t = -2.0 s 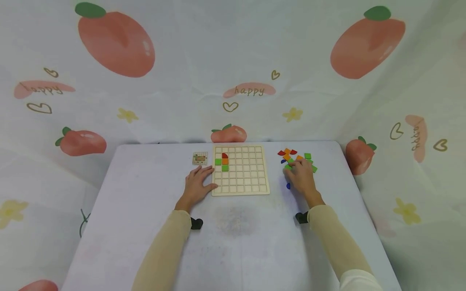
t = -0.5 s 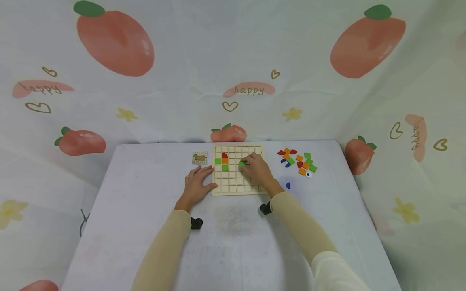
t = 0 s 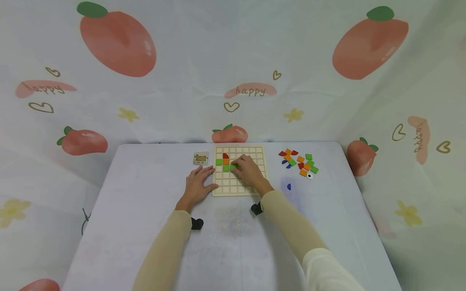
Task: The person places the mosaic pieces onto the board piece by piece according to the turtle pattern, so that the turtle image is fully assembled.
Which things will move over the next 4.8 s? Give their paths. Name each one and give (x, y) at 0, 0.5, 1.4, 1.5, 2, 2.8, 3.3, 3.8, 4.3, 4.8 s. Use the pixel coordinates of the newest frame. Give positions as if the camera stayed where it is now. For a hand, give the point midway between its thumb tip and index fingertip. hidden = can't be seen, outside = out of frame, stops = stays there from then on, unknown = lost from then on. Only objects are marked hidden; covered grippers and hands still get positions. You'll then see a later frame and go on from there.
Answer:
green square tile: (292, 162) (292, 162) (292, 162) (292, 162) (292, 162) hidden hidden (293, 161) (294, 160) (283, 158)

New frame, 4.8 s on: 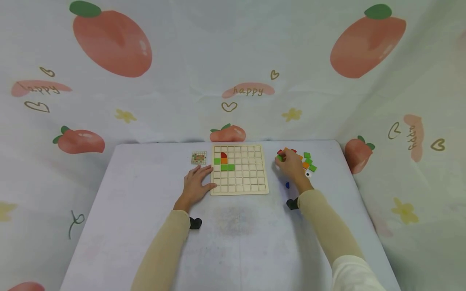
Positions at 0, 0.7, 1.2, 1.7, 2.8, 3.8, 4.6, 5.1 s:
green square tile: (281, 158) (254, 164) (238, 170) (232, 173) stops
right hand: (277, 158) (249, 165) (232, 172) (225, 175) (227, 177) (235, 169) (267, 163) (285, 164)

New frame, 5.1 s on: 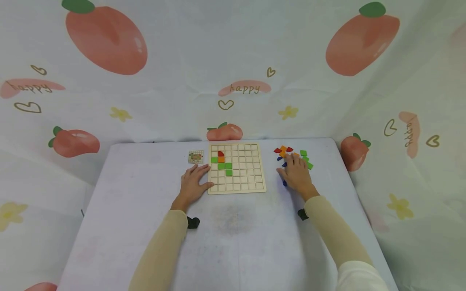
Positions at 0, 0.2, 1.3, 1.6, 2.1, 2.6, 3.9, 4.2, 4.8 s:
red quarter-circle tile: hidden hidden (296, 161) (295, 161) (292, 160) (279, 156) (251, 154) (242, 155) (232, 158)
right hand: (281, 162) (287, 163) (295, 163) (293, 163) (290, 162) (277, 156) (248, 153) (238, 154) (229, 157)

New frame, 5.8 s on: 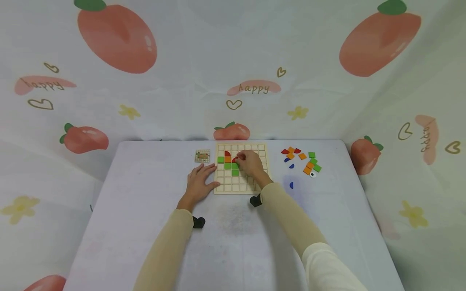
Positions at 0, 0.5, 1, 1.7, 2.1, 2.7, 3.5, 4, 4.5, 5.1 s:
orange square tile: (291, 156) (291, 156) (291, 156) (291, 156) (291, 155) (289, 157) (277, 158) (263, 161) (251, 167) (244, 172)
right hand: (234, 159) (245, 158) (262, 158) (285, 155) (290, 157) (291, 160) (276, 159) (260, 162) (248, 168) (240, 174)

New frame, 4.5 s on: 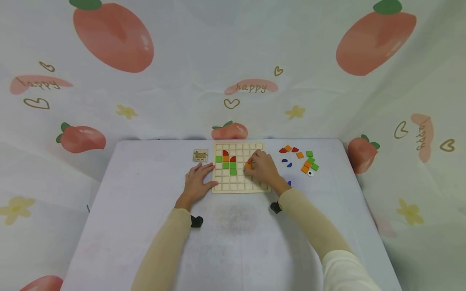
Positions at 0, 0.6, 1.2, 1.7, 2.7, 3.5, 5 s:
orange square tile: (248, 166) (242, 171) stops
blue semicircle tile: (284, 160) (284, 160) (284, 160) (284, 160) hidden (284, 160) (266, 165)
right hand: (246, 168) (238, 173) (237, 174) (237, 171) (264, 161) (283, 160) (265, 166)

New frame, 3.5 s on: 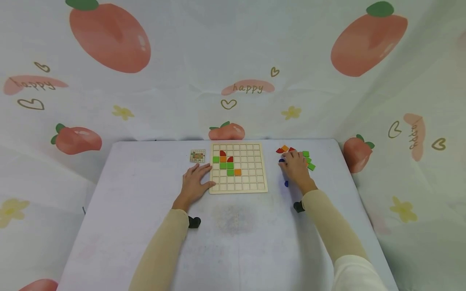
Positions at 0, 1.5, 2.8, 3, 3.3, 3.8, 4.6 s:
blue semicircle tile: (281, 160) (263, 165) (230, 180) stops
right hand: (280, 160) (262, 166) (228, 182) (228, 182) (228, 183) (231, 179) (255, 165)

